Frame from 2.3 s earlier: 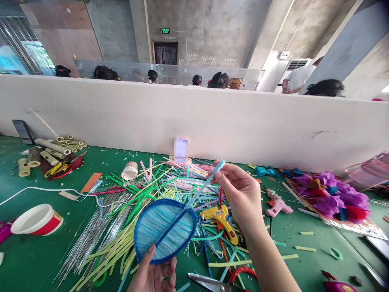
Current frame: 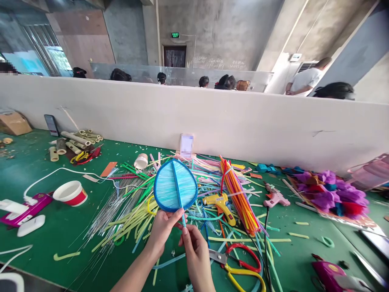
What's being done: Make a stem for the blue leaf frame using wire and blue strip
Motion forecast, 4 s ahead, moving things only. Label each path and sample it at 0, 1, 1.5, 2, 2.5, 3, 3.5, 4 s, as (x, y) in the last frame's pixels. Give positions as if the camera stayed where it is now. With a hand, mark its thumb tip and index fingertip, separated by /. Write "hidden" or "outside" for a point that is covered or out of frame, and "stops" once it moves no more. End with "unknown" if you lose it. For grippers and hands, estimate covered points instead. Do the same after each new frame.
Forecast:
blue leaf frame with stem: (179, 196) (169, 198) (174, 200) (155, 186) (149, 183) (156, 187) (161, 187) (164, 197)
light blue pipe cleaner: hidden hidden hidden hidden hidden (188, 168) (202, 149) (186, 210)
left hand: (185, 208)/(185, 214) (171, 202)/(169, 211) (176, 207)/(173, 214) (159, 193)/(157, 198) (151, 190)/(148, 201) (156, 192)/(155, 204) (161, 195)/(160, 203) (163, 209)/(164, 210)
right hand: (184, 227)/(179, 237) (183, 235)/(178, 241) unknown

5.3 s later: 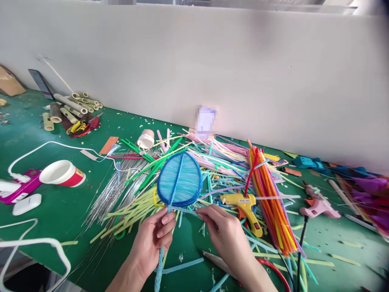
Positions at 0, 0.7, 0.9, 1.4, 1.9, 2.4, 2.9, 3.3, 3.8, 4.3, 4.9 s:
blue leaf frame with stem: (174, 193) (189, 186) (199, 186) (207, 191) (202, 195) (212, 197) (216, 200) (217, 198) (218, 201) (216, 199) (213, 195)
light blue pipe cleaner: (204, 216) (229, 224) (232, 231) (233, 233) (235, 230) (253, 208) (254, 210) (257, 212) (263, 218) (267, 217) (268, 211)
left hand: (169, 208)/(161, 219) (184, 212)/(177, 226) (191, 220)/(186, 228) (200, 200)/(203, 199) (190, 203)/(195, 188) (211, 188)/(214, 183) (213, 185)/(213, 182) (221, 192)/(222, 186) (215, 193)/(226, 185) (216, 192)/(221, 189) (215, 196)/(217, 187)
right hand: (205, 214)/(195, 216) (207, 222)/(198, 215) (211, 219)/(201, 220) (210, 222)/(208, 202) (217, 215)/(208, 203) (222, 178)/(215, 181) (221, 183)/(213, 185) (227, 183)/(219, 185) (237, 191)/(226, 192) (235, 194)/(221, 191) (231, 193)/(216, 185)

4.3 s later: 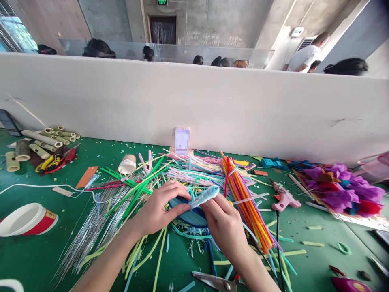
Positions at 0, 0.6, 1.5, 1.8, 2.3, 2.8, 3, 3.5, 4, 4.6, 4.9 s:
blue leaf frame with stem: (191, 212) (188, 209) (187, 210) (188, 209) (189, 199) (191, 202) (192, 200) (185, 196) (183, 192) (183, 194) (188, 198)
light blue pipe cleaner: (231, 219) (231, 213) (231, 214) (231, 214) (236, 204) (243, 208) (242, 220) (236, 210) (249, 209) (248, 207) (215, 149)
left hand: (189, 206)/(193, 202) (190, 209)/(190, 201) (186, 208)/(190, 201) (189, 207)/(194, 200) (188, 193)/(191, 192) (197, 198)/(200, 195) (198, 197)/(201, 192) (190, 192)/(191, 192) (182, 180)/(183, 183) (183, 180)/(186, 182) (184, 183)/(188, 186)
right hand: (206, 203)/(195, 203) (203, 203)/(189, 199) (197, 201)/(191, 205) (199, 200)/(192, 204) (206, 198)/(200, 195) (207, 195)/(200, 196) (207, 194)/(201, 195) (199, 191)/(193, 195) (206, 192)/(199, 192) (198, 201)/(193, 203) (192, 181)/(190, 190)

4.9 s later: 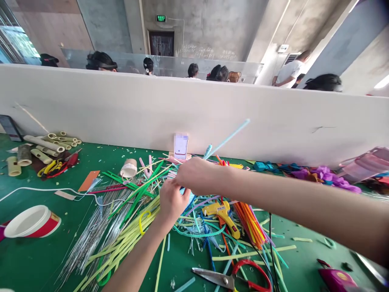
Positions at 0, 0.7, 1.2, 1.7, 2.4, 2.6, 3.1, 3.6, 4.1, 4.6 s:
blue leaf frame with stem: (188, 197) (190, 207) (198, 202) (199, 203) (197, 203) (198, 203) (186, 193) (193, 195) (186, 196) (194, 202)
light blue pipe cleaner: (211, 152) (212, 157) (219, 159) (226, 164) (221, 164) (221, 165) (240, 176) (201, 150) (217, 157) (220, 160)
left hand: (184, 184)/(188, 187) (194, 202)/(198, 203) (203, 197)/(203, 201) (204, 198)/(207, 198) (204, 201)/(205, 201) (201, 199)/(202, 201) (186, 181)/(187, 186) (198, 189)/(199, 193) (187, 187)/(187, 191) (200, 198)/(202, 201)
right hand: (192, 181)/(190, 189) (199, 182)/(197, 178) (202, 179)/(201, 177) (207, 177)/(207, 177) (203, 179)/(203, 179) (203, 178)/(204, 178) (214, 190)/(210, 194) (194, 174)/(193, 179) (204, 174)/(204, 175) unknown

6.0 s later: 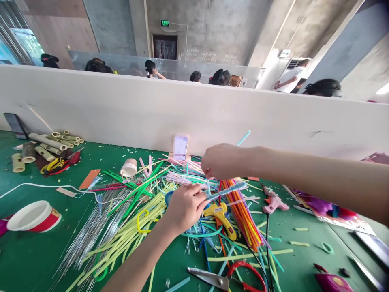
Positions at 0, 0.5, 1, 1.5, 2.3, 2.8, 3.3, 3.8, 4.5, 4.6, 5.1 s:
blue leaf frame with stem: (185, 204) (186, 198) (192, 201) (171, 202) (173, 219) (159, 221) (153, 234) (140, 218) (145, 218) (143, 217) (140, 217)
light blue pipe cleaner: (220, 161) (235, 174) (209, 177) (226, 166) (200, 185) (198, 185) (195, 185) (196, 194) (195, 198) (196, 201) (197, 204)
left hand: (207, 198)/(205, 203) (204, 190)/(202, 194) (214, 194)/(210, 198) (196, 185)/(194, 194) (185, 184)/(184, 186) (191, 202)/(194, 205) (185, 190)/(184, 198) (179, 202)/(181, 204) (179, 203)/(185, 203) (181, 203)/(186, 202) (189, 208)/(190, 211)
right hand: (214, 175)/(215, 180) (229, 199)/(228, 206) (211, 168)/(210, 175) (219, 180)/(220, 189) (216, 188)/(216, 195) (202, 175)/(202, 181) (206, 189)/(206, 199) (198, 198)/(196, 204) (197, 198)/(193, 203) (194, 204)/(190, 208) (209, 189)/(203, 195)

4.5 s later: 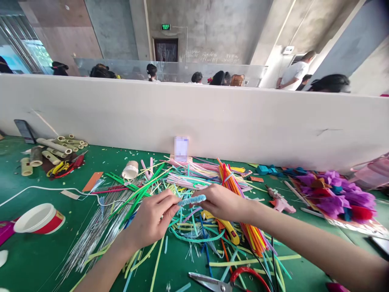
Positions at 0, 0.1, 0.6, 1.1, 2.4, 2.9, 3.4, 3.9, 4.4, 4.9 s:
blue leaf frame with stem: (143, 221) (140, 220) (138, 220) (131, 215) (127, 220) (129, 218) (120, 229) (148, 255) (156, 258) (157, 224)
light blue pipe cleaner: (194, 200) (195, 203) (197, 207) (192, 210) (195, 212) (187, 199) (188, 195) (195, 200) (192, 203) (194, 195)
left hand: (177, 205)/(183, 205) (179, 206)/(184, 205) (187, 210)/(189, 213) (183, 209)/(183, 213) (183, 215)/(185, 217) (175, 203)/(180, 202) (183, 207)/(190, 201) (191, 207)/(199, 219) (194, 213)/(203, 220) (188, 199)/(197, 192)
right hand: (196, 200)/(192, 205) (193, 206)/(190, 211) (209, 191)/(202, 197) (212, 216)/(207, 221) (202, 206)/(207, 214) (192, 199)/(193, 220) (193, 188)/(200, 209) (194, 205)/(199, 206) (197, 208)/(196, 199) (195, 201)/(200, 197)

